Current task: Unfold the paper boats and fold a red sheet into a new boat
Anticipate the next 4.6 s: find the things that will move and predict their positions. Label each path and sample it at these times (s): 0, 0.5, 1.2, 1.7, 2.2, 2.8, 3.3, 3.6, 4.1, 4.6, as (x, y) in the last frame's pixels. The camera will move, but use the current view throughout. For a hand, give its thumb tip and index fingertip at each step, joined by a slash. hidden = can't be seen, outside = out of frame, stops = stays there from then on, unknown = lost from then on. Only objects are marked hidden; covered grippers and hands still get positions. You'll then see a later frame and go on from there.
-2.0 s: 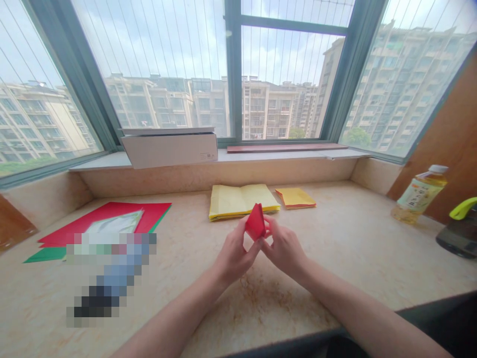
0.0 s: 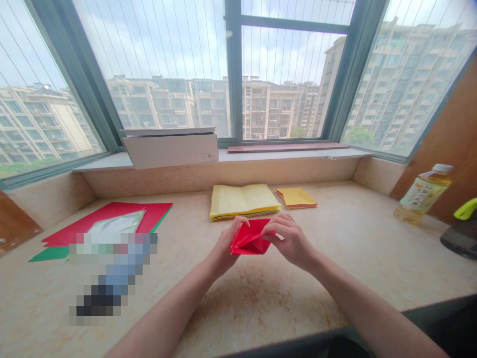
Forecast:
red paper boat: (251, 238) (255, 223) (254, 220) (249, 225) (247, 225) (246, 230) (255, 230) (294, 204) (301, 213) (306, 205)
left hand: (254, 237)/(248, 232) (254, 233)/(249, 218) (244, 219)/(250, 218) (253, 226)/(251, 217) (248, 219)/(253, 225) (246, 223)/(251, 229) (238, 215)/(248, 228) (238, 221)/(234, 239) (236, 220)/(230, 238) (238, 220)/(235, 237)
right hand: (264, 234)/(263, 237) (269, 222)/(265, 222) (268, 227)/(257, 217) (265, 239)/(249, 230) (272, 225)/(259, 219) (267, 227)/(257, 224) (266, 228)/(263, 227) (299, 208)/(298, 207) (314, 218)/(312, 215) (328, 211)/(324, 214)

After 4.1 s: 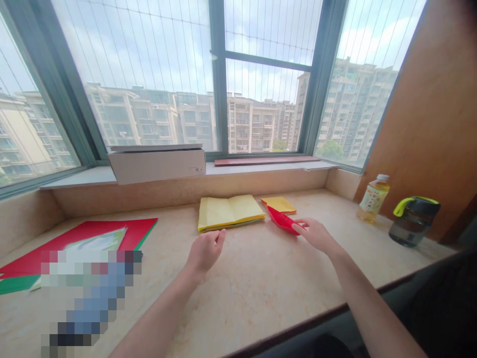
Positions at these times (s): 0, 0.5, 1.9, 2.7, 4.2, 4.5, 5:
red paper boat: (283, 221) (286, 213) (310, 196) stops
pale yellow creased paper sheet: (230, 210) (230, 210) (230, 210) (232, 208) (233, 230) stops
left hand: (225, 231)/(220, 249) (228, 231)/(224, 248) (223, 231)/(222, 248) (199, 222)/(213, 227) (225, 224)/(234, 220) (233, 232)/(235, 223) (223, 223)/(231, 220)
right hand: (294, 225)/(293, 222) (306, 217)/(303, 221) (270, 214)/(266, 208) (266, 215)/(260, 214) (246, 253)/(234, 235) (248, 256)/(231, 253) (251, 239)/(243, 222)

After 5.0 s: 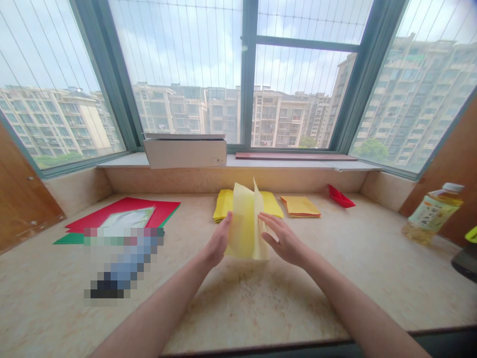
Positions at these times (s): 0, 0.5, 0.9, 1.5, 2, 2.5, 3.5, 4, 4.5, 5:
pale yellow creased paper sheet: (247, 224) (243, 212) (274, 195) (263, 225) (254, 223) (257, 210) (254, 202) (254, 211) (253, 212) (257, 212)
left hand: (237, 214)/(246, 213) (237, 214)/(237, 207) (244, 221)/(244, 219) (238, 219)/(243, 219) (236, 217)/(233, 203) (236, 218)/(234, 213) (236, 215)/(223, 200) (237, 215)/(236, 203) (235, 214)/(234, 202) (243, 224)/(243, 211)
right hand: (265, 235)/(259, 217) (261, 246)/(258, 216) (293, 204)/(287, 198) (288, 210)/(292, 198) (280, 221)/(279, 200) (282, 214)/(283, 210) (286, 210)/(287, 203) (287, 210)/(287, 201) (286, 211)/(287, 202) (282, 212)/(289, 196)

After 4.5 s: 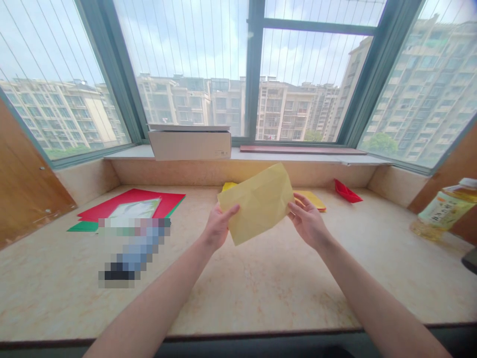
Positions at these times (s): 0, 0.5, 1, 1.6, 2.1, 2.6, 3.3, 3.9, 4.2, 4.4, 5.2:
pale yellow creased paper sheet: (258, 204) (262, 205) (254, 220) (250, 214) (257, 204) (258, 201) (264, 192) (250, 196) (248, 200) (246, 201) (253, 200)
left hand: (240, 206)/(239, 195) (248, 215)/(247, 204) (243, 210)/(253, 207) (250, 214)/(254, 207) (250, 216)/(264, 212) (249, 212)/(247, 206) (248, 213)/(252, 210) (250, 213)/(252, 210) (253, 219)/(255, 220) (247, 218)/(250, 222) (259, 223)/(265, 223)
right hand: (291, 204)/(292, 195) (287, 205)/(295, 189) (269, 227)/(261, 212) (269, 222)/(264, 207) (276, 212)/(269, 207) (277, 221)/(268, 200) (282, 208)/(276, 202) (273, 213)/(271, 214) (269, 219)/(269, 222) (272, 221)/(266, 208) (274, 215)/(273, 217)

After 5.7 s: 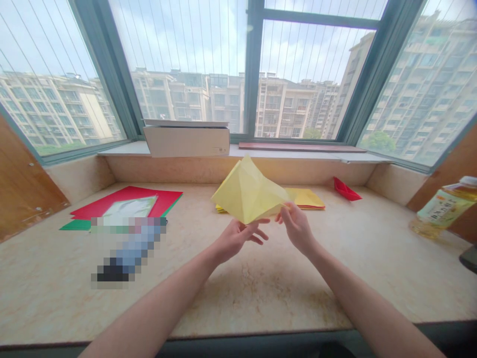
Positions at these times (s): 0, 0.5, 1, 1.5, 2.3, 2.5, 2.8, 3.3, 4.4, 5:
pale yellow creased paper sheet: (250, 193) (251, 196) (252, 192) (252, 199) (260, 207) (263, 225) (260, 224) (262, 231) (268, 235) (264, 229)
left hand: (261, 223)/(270, 221) (240, 204)/(245, 203) (248, 208)/(254, 216) (262, 224)/(266, 216) (257, 221)/(256, 208) (240, 211)/(251, 209) (232, 200)/(248, 204) (245, 213)/(249, 208) (259, 239)/(269, 220) (248, 214)/(255, 215)
right hand: (283, 207)/(277, 209) (271, 217)/(268, 200) (274, 210)/(283, 190) (274, 211)/(293, 187) (275, 218)/(271, 209) (275, 224)/(271, 214) (268, 217)/(263, 216) (284, 222)/(270, 219) (271, 224)/(265, 217) (279, 217)/(266, 204)

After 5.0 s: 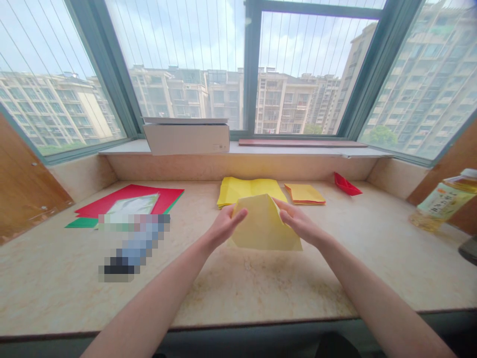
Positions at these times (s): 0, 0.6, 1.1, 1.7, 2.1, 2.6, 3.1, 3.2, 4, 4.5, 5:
pale yellow creased paper sheet: (265, 225) (264, 214) (253, 201) (255, 196) (263, 212) (259, 224) (252, 237) (252, 242) (272, 235) (258, 197) (259, 207)
left hand: (249, 210)/(256, 211) (244, 204)/(242, 195) (244, 205)/(255, 199) (259, 218)/(263, 208) (258, 220)/(257, 216) (254, 213)/(251, 211) (255, 211)/(254, 212) (256, 211)/(255, 216) (261, 229)/(256, 224) (251, 207)/(244, 205) (264, 221)/(260, 213)
right hand: (280, 213)/(267, 200) (292, 196)/(287, 208) (275, 223)/(263, 216) (272, 211)/(270, 205) (267, 216)/(278, 189) (271, 211)/(273, 207) (278, 226)/(256, 218) (279, 227)/(254, 220) (273, 212)/(277, 190) (277, 205)/(278, 196) (272, 211)/(275, 200)

